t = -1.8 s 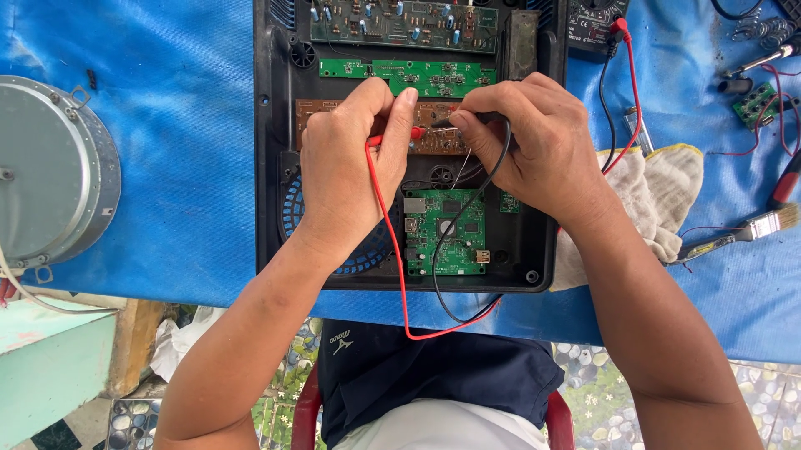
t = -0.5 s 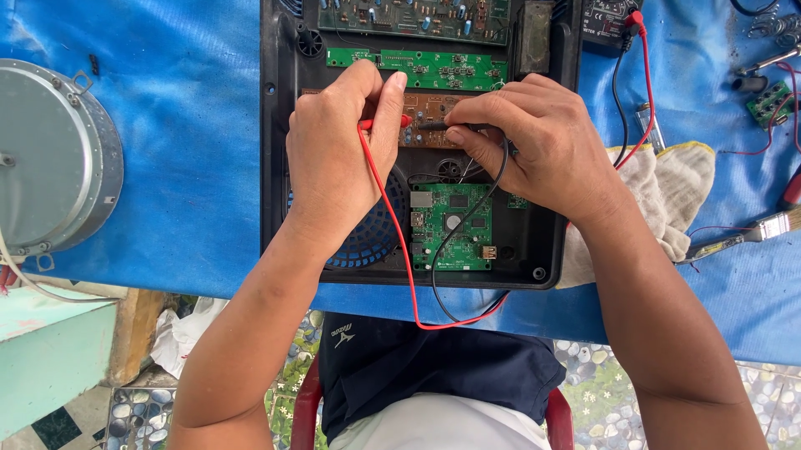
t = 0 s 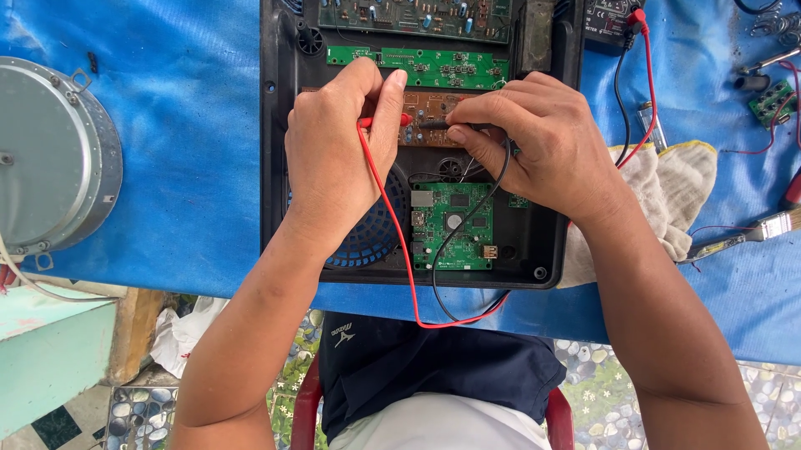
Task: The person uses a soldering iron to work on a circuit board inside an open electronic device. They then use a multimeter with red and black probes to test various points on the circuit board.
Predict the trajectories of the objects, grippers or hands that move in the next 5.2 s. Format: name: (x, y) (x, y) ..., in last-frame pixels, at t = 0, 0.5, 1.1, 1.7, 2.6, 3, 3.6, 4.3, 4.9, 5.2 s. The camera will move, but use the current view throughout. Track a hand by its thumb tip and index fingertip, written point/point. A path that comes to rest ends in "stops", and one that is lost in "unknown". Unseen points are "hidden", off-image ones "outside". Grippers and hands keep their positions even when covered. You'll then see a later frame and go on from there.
red multimeter probe: (404, 120) (400, 119) (403, 116) (417, 136) (391, 103) (383, 78) (427, 43) (401, 30) stops
black multimeter probe: (453, 125) (448, 126) (454, 124) (464, 125) (509, 76) (551, 41) (543, 45) (548, 53) (541, 58) (539, 58)
left hand: (400, 74)/(379, 117) (393, 72)/(375, 117) (395, 71)/(375, 118) (416, 90)/(395, 131) (378, 54)/(362, 114) (375, 18)/(353, 78) outside/(413, 47) outside/(386, 43) outside/(382, 42) outside/(378, 39)
right hand: (451, 128)/(459, 117) (450, 133)/(454, 119) (453, 126)/(460, 114) (464, 116)/(474, 112) (526, 62)/(528, 68) (574, 24)/(576, 38) (571, 23)/(563, 38) (576, 30)/(566, 40) (565, 35)/(557, 47) (559, 36)/(555, 47)

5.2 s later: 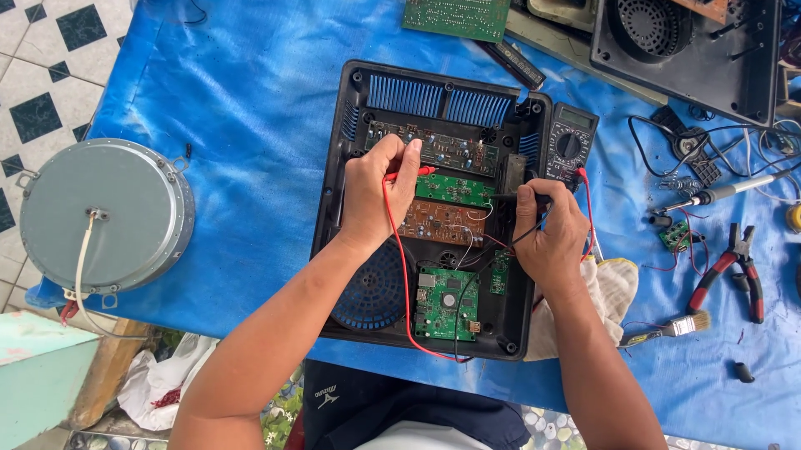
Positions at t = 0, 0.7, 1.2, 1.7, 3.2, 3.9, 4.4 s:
red multimeter probe: (424, 171) (439, 187) (454, 196) (451, 191) (436, 180) (451, 176) (473, 175)
black multimeter probe: (514, 198) (513, 197) (511, 196) (510, 196) (524, 200) (512, 167) (508, 166)
left hand: (414, 142)/(411, 175) (434, 157)/(426, 189) (452, 172)/(439, 199) (447, 167)/(437, 195) (432, 154)/(423, 185) (473, 148)/(464, 176) (471, 145)/(465, 173)
right hand: (527, 188)/(525, 192) (524, 186)/(524, 189) (523, 185)/(522, 190) (522, 186)/(520, 192) (543, 190)/(538, 196) (531, 150)/(524, 161) (527, 147)/(521, 158)

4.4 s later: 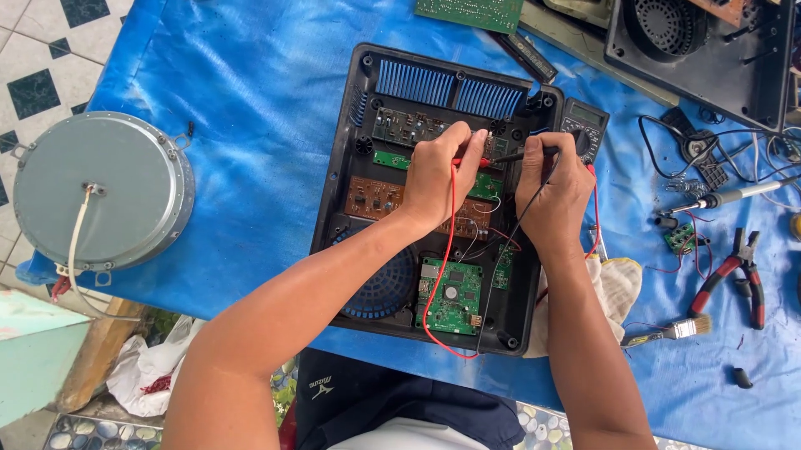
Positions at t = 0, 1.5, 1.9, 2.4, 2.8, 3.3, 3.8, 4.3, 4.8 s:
red multimeter probe: (483, 164) (479, 161) (480, 163) (480, 163) (469, 149) stops
black multimeter probe: (519, 156) (516, 156) (515, 155) (515, 156) (518, 147) (495, 140) stops
left hand: (483, 133)/(475, 162) (479, 132)/(470, 161) (481, 134)/(470, 163) (479, 134)/(470, 163) (465, 118)/(458, 149) (467, 118)/(458, 147) (471, 118)/(463, 147) (468, 122)/(455, 146) (466, 119)/(455, 143)
right hand: (540, 137)/(532, 148) (533, 137)/(527, 150) (532, 138)/(526, 149) (533, 137)/(527, 147) (537, 137)/(530, 144) (507, 124)/(506, 131) (499, 124)/(501, 133) stops

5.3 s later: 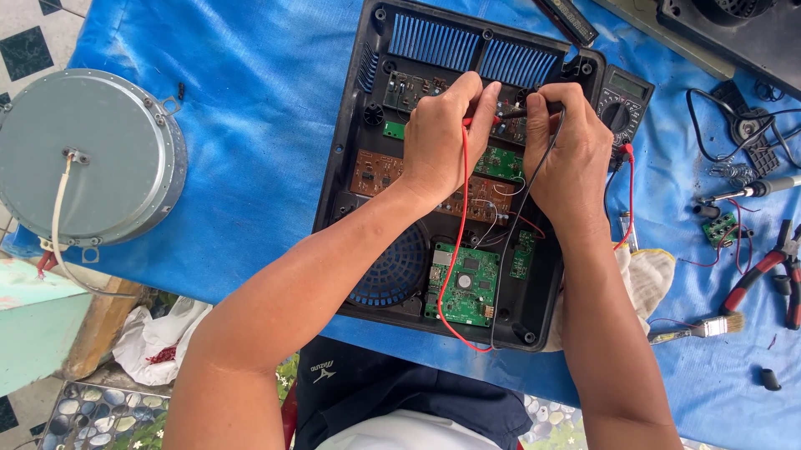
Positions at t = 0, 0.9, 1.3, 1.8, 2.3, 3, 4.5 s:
red multimeter probe: (496, 121) (484, 111) (482, 119) (482, 117) (458, 117) (458, 123) (455, 115)
black multimeter probe: (523, 112) (532, 108) (527, 106) (514, 110) (497, 111) (493, 115) (498, 106)
left hand: (497, 88)/(479, 118) (484, 74)/(466, 109) (482, 82)/(466, 112) (483, 82)/(467, 111) (482, 84)/(467, 113) (480, 89)/(466, 115) (478, 84)/(460, 112)
right hand: (536, 97)/(539, 104) (549, 93)/(549, 103) (544, 93)/(543, 102) (523, 97)/(529, 104) (500, 87)/(514, 93) stops

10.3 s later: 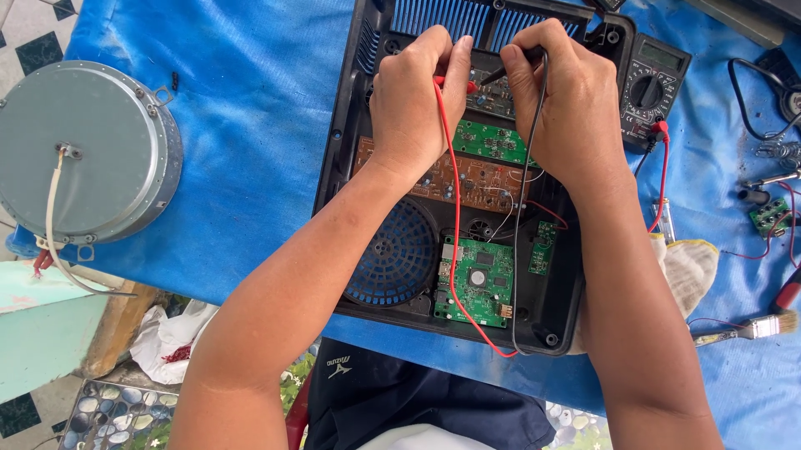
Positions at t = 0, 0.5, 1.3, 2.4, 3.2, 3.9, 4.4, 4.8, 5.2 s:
black multimeter probe: (502, 72) (501, 74) (495, 72) (506, 79) (507, 78) (507, 78) (517, 76) (514, 85) (513, 85)
left hand: (470, 40)/(454, 78) (467, 40)/(452, 77) (466, 38)/(448, 76) (467, 42)/(450, 79) (467, 43)/(449, 81) (467, 44)/(448, 82) (482, 47)/(461, 82) (483, 53)/(463, 85) (482, 54)/(464, 84)
right hand: (508, 49)/(518, 54) (507, 51)/(517, 55) (503, 54)/(511, 57) (515, 45)/(525, 57) (516, 45)/(524, 56) (515, 46)/(524, 54) (528, 38)/(535, 53) (524, 44)/(536, 58) (523, 43)/(536, 58)

